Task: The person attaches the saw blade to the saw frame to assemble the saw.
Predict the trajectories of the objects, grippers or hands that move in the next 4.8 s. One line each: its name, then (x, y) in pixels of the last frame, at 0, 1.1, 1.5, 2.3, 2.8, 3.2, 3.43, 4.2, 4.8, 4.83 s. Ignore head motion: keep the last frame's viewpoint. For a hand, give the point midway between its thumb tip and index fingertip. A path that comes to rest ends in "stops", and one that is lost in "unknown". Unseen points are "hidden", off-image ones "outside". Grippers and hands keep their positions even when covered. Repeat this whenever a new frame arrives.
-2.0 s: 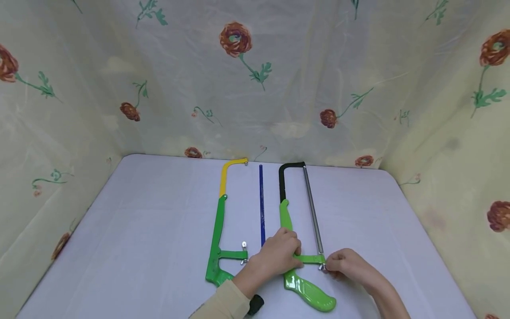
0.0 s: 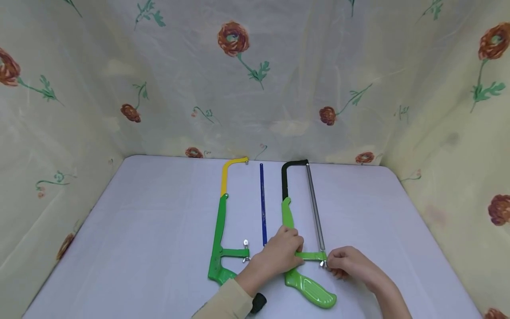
left hand: (308, 252) (311, 250) (312, 243) (291, 229) (283, 227) (276, 224) (272, 224) (256, 224) (249, 231) (248, 232)
right hand: (332, 260) (331, 246) (332, 238) (322, 228) (315, 225) (308, 223) (305, 222) (296, 223) (287, 221) (286, 221)

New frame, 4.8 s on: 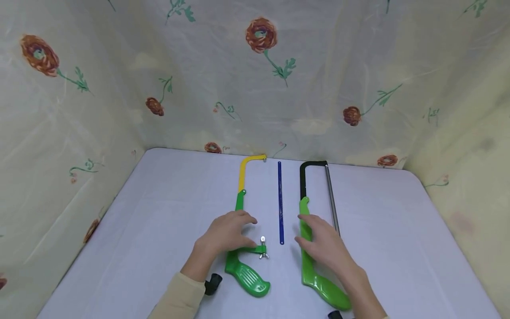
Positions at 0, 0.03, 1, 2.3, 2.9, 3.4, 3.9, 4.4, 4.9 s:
left hand: (266, 229) (265, 230) (263, 240) (262, 245) stops
right hand: (305, 221) (304, 220) (287, 221) (287, 228) (289, 228) (288, 227) (288, 227) (285, 220) (283, 214)

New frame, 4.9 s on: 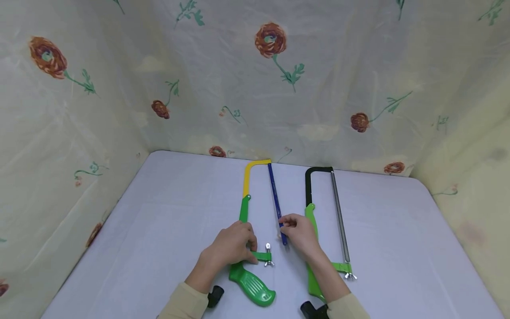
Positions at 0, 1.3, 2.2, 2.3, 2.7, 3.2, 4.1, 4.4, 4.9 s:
right hand: (288, 221) (287, 224) (280, 226) (279, 226) (276, 227) (276, 229) (276, 230) (277, 232) (278, 239)

